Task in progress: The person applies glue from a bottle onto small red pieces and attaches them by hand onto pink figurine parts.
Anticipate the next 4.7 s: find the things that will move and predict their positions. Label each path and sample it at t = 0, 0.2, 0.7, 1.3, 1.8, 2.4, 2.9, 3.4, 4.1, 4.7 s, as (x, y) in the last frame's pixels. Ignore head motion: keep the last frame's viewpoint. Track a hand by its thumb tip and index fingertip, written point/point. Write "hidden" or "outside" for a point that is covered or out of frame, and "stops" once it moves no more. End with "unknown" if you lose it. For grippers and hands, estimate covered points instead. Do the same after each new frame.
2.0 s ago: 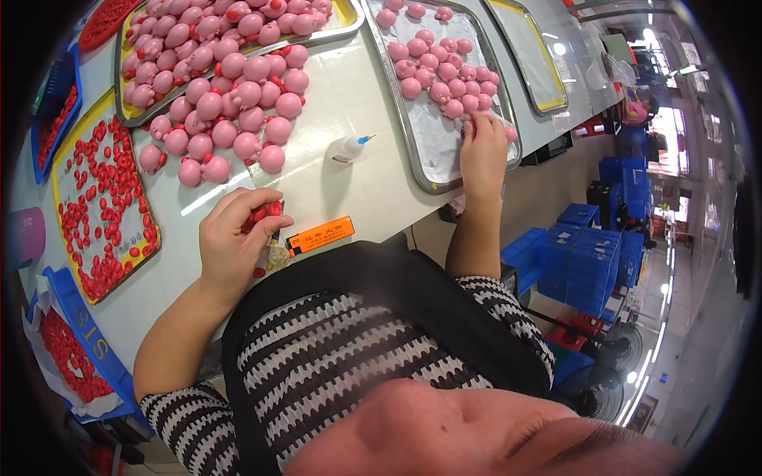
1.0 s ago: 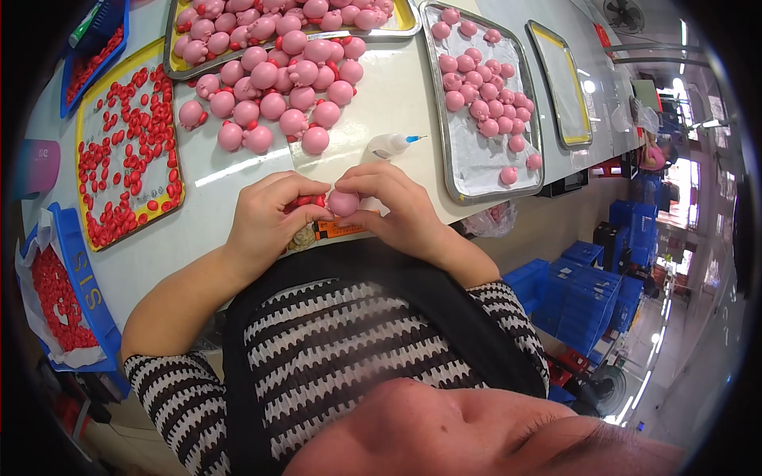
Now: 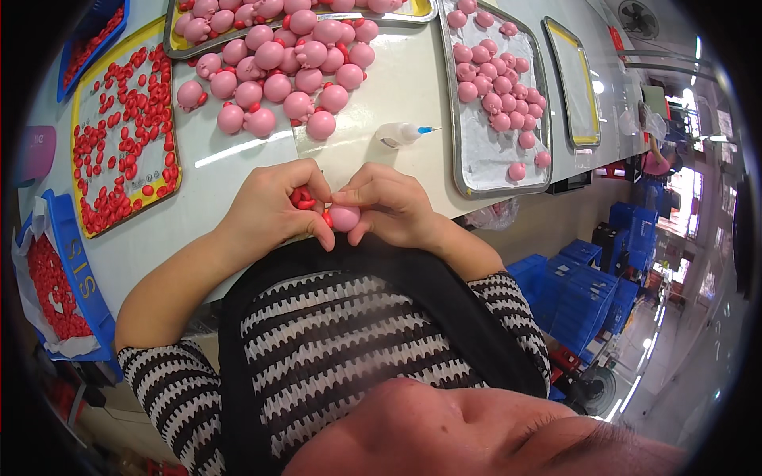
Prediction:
glue bottle with blue nozzle: (400, 134) (400, 134) (400, 134) (400, 134) (400, 134) (384, 167) (376, 167) stops
pink figurine part: (344, 217) (349, 208) (363, 192) (290, 79) (290, 71) stops
handful of small red pieces: (302, 199) (305, 194) (322, 197) (291, 161) (288, 172) (286, 163) hidden hidden hidden (283, 165)
small red piece: (327, 218) (332, 208) (351, 189) hidden hidden hidden hidden hidden hidden hidden
small red piece: hidden hidden hidden hidden hidden (310, 151) (310, 148) (320, 164) (309, 155) (313, 159)
left hand: (334, 240)/(318, 207) (340, 229)/(324, 197) (349, 205)/(352, 176) (297, 125)/(324, 132) (308, 148)/(326, 150) (311, 149)/(332, 143) (311, 147)/(331, 145) (314, 160)/(331, 153) (300, 144)/(316, 146) (316, 170)/(313, 149)
right hand: (344, 238)/(339, 200) (348, 232)/(344, 190) (358, 210)/(370, 175) (372, 193)/(370, 164) (404, 150)/(442, 120) (374, 181)/(375, 155) stops

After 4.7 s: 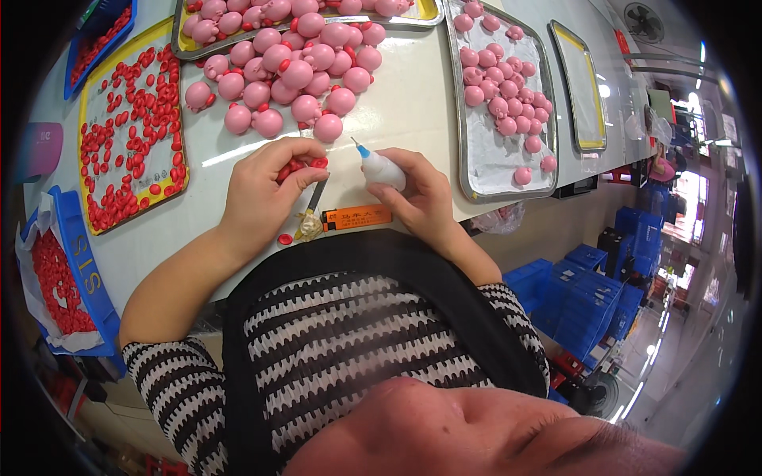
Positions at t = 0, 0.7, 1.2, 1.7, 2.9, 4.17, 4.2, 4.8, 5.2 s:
glue bottle with blue nozzle: (381, 170) (387, 167) (387, 165) (398, 169) (397, 186) (404, 188) (404, 188) (404, 190) (420, 176)
handful of small red pieces: (289, 169) (280, 169) (276, 175) (275, 180) (283, 173) (290, 179) (290, 178) (293, 177) (304, 174)
right hand: (375, 189)/(377, 155) (379, 189)/(382, 157) (376, 192)/(382, 158) (386, 193)/(405, 160) (377, 193)/(398, 168) (388, 199)/(403, 172) (389, 199)/(403, 172) (392, 197)/(404, 170) (419, 183)/(438, 156)

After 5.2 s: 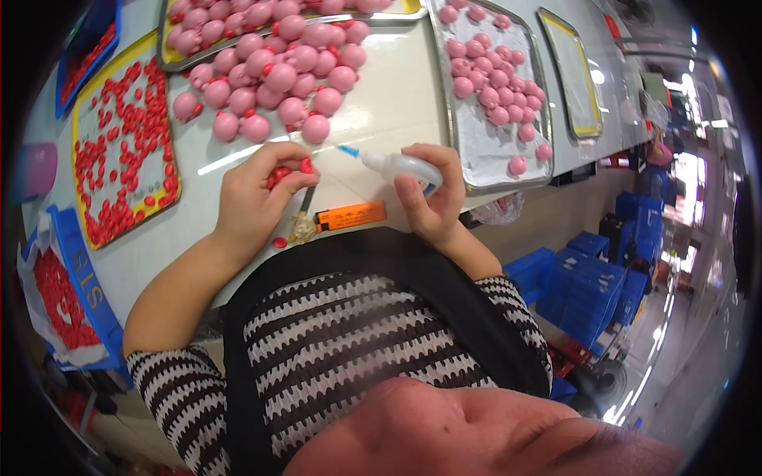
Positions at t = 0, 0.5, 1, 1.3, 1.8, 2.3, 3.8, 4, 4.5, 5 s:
glue bottle with blue nozzle: (407, 170) (399, 135) stops
pink figurine part: (518, 165) (518, 165) (524, 162) (459, 191) (373, 194) (345, 196) (344, 188) (346, 188) (343, 188) hidden
handful of small red pieces: (277, 177) (306, 181) (344, 188) (333, 200) (289, 201) (280, 207) (283, 207) (284, 202) (284, 203) (248, 169)
small red piece: (306, 165) (353, 157) (361, 187) (360, 201) (322, 200) (314, 202) (323, 200) (328, 195) (322, 194) hidden
left hand: (307, 175)/(304, 158) (342, 152)/(361, 149) (339, 182)/(364, 175) (352, 202)/(363, 192) (321, 213)/(324, 192) (311, 213)/(311, 199) (322, 209)/(319, 195) (321, 211)/(319, 184) (318, 208)/(321, 184) (240, 128)/(269, 136)
right hand: (393, 177)/(411, 148) (460, 154)/(484, 118) (530, 170)/(542, 159) (501, 224)/(498, 170) (391, 221)/(361, 181) (340, 225)/(337, 181) (349, 205)/(340, 182) (347, 216)/(343, 176) (345, 217)/(339, 172) (350, 205)/(337, 173)

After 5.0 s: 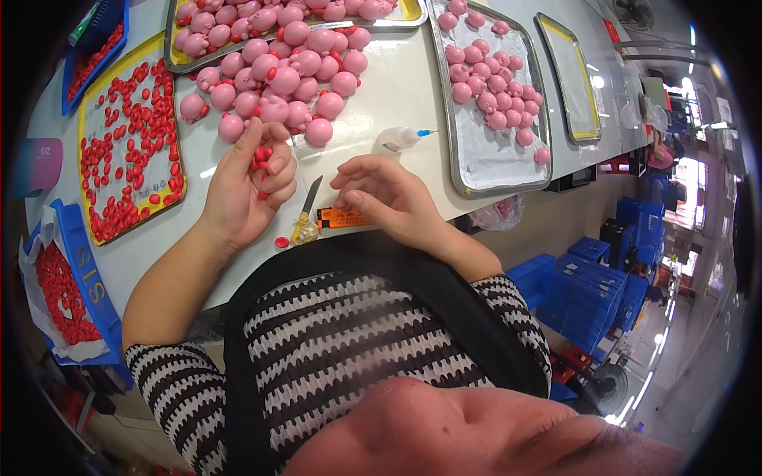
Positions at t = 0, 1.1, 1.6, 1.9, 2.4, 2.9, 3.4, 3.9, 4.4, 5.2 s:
glue bottle with blue nozzle: (400, 139) (400, 139) (401, 142) (390, 158) (379, 156) (326, 169) (371, 162) (383, 166) (395, 174) (390, 191)
handful of small red pieces: (262, 161) (263, 194) (275, 198) (269, 201) (222, 235) (218, 232) (213, 229) (252, 202) (278, 189) (279, 177)
left hand: (256, 124)/(282, 132) (281, 152)/(309, 145) (286, 156)/(302, 174) (287, 150)/(316, 152) (229, 206)/(247, 189) (153, 265)/(167, 262) (230, 230)/(238, 214) (285, 199)/(308, 179) (315, 190)/(315, 168) (311, 177)/(306, 158)
right hand: (354, 197)/(343, 168) (402, 165)/(421, 145) (379, 159)/(394, 136) (371, 177)/(379, 150) (304, 206)/(308, 184) (209, 260)/(212, 241) (292, 216)/(295, 183) (358, 205)/(365, 165) (389, 198)/(394, 172) (370, 198)/(385, 177)

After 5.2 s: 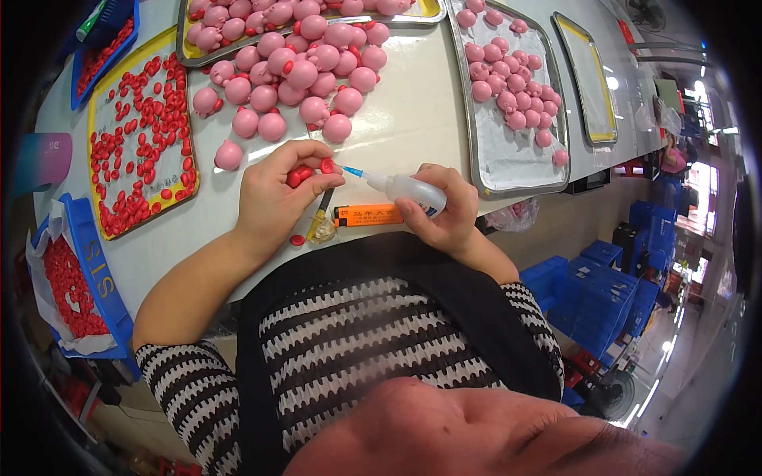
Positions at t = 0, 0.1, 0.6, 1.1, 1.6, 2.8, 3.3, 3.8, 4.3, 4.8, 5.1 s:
glue bottle with blue nozzle: (412, 192) (410, 192) (407, 193) (411, 194) (433, 143) (421, 135) stops
pink figurine part: (516, 120) (516, 120) (516, 120) (516, 120) (516, 120) (410, 178) (358, 190) (357, 197) (365, 180) stops
handful of small red pieces: (299, 176) (298, 176) (299, 176) (302, 178) (325, 184) (320, 196) (307, 205) (310, 208) (322, 205) (318, 208) (303, 206)
small red piece: (326, 165) (326, 166) (325, 167) (324, 170) (349, 177) (347, 190) (333, 201) (333, 208) (352, 190) (348, 198) (338, 199)
left hand: (334, 177)/(328, 156) (332, 177)/(327, 156) (330, 177)/(325, 158) (334, 182)/(326, 160) (355, 187)/(349, 165) (356, 204)/(347, 178) (339, 211)/(333, 187) (340, 216)/(331, 182) (352, 205)/(350, 178) (347, 207)/(347, 189) (334, 205)/(334, 197)
right hand: (397, 201)/(413, 179) (392, 198)/(410, 178) (388, 202)/(404, 182) (390, 200)/(405, 183) (436, 161)/(455, 133) (420, 207)/(429, 164) (360, 210)/(354, 184) (355, 213)/(346, 190) (370, 205)/(372, 177) (369, 209)/(369, 183) (358, 218)/(357, 177)

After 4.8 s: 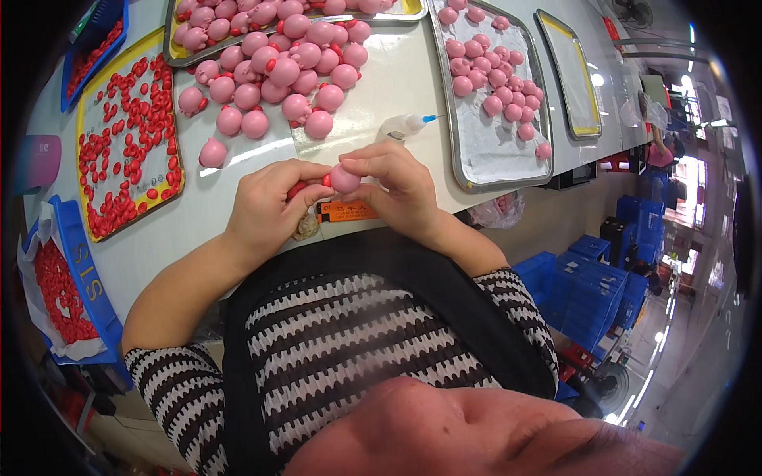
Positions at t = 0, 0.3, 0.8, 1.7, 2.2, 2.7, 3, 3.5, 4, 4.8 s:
glue bottle with blue nozzle: (402, 126) (402, 126) (402, 126) (395, 134) (377, 165) (393, 162) (396, 152) (399, 153) (393, 151) (387, 176)
pink figurine part: (345, 178) (343, 176) (210, 100) (209, 154) stops
handful of small red pieces: (298, 189) (283, 189) (260, 177) (250, 177) (245, 177) (256, 163) hidden hidden hidden (272, 172)
small red piece: hidden hidden (257, 154) (271, 171) (262, 150) (312, 183) (312, 183) (313, 173) (282, 142) (291, 153)
left hand: (326, 189)/(326, 171) (314, 186)/(314, 179) (257, 133)/(281, 126) (275, 174)/(296, 161) (274, 159)/(283, 129) (284, 155)/(293, 148) (313, 180)/(315, 158) (316, 182)/(316, 166) (288, 145)/(305, 140) (301, 169)/(304, 137)
right hand: (349, 191)/(347, 164) (338, 200)/(336, 158) (349, 184)/(348, 153) (368, 150)/(386, 126) (352, 191)/(361, 158) (368, 177)/(383, 154) (386, 164)/(394, 145) (389, 166)/(394, 146) (386, 168)/(390, 141) (365, 184)/(381, 165)

